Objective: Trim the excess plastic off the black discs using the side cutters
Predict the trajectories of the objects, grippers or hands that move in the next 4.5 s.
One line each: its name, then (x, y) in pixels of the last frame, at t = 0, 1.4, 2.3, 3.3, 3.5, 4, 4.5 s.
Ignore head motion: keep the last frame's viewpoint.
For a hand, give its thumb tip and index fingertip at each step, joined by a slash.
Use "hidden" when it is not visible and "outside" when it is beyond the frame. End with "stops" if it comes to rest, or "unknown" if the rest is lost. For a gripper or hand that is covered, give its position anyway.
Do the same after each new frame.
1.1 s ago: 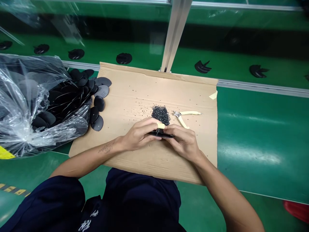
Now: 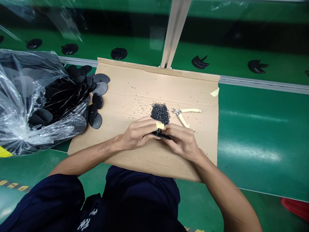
stack of black plastic discs: (160, 135) (159, 134) (149, 124) (152, 125) (151, 125) (153, 123) (155, 119)
yellow-handled side cutters: (184, 115) (184, 115) (180, 114) (170, 127) (170, 127) (172, 124) (166, 132)
left hand: (160, 139)/(166, 127) (162, 140)/(169, 127) (157, 124)/(155, 118) (158, 128)/(157, 123) (157, 127)/(157, 122) (157, 125)/(158, 119) (154, 120)/(150, 114)
right hand: (163, 134)/(161, 137) (161, 137)/(160, 132) (178, 119)/(177, 108) (169, 132)/(166, 119) (169, 132)/(165, 121) (170, 128)/(168, 116) (165, 136)/(161, 122)

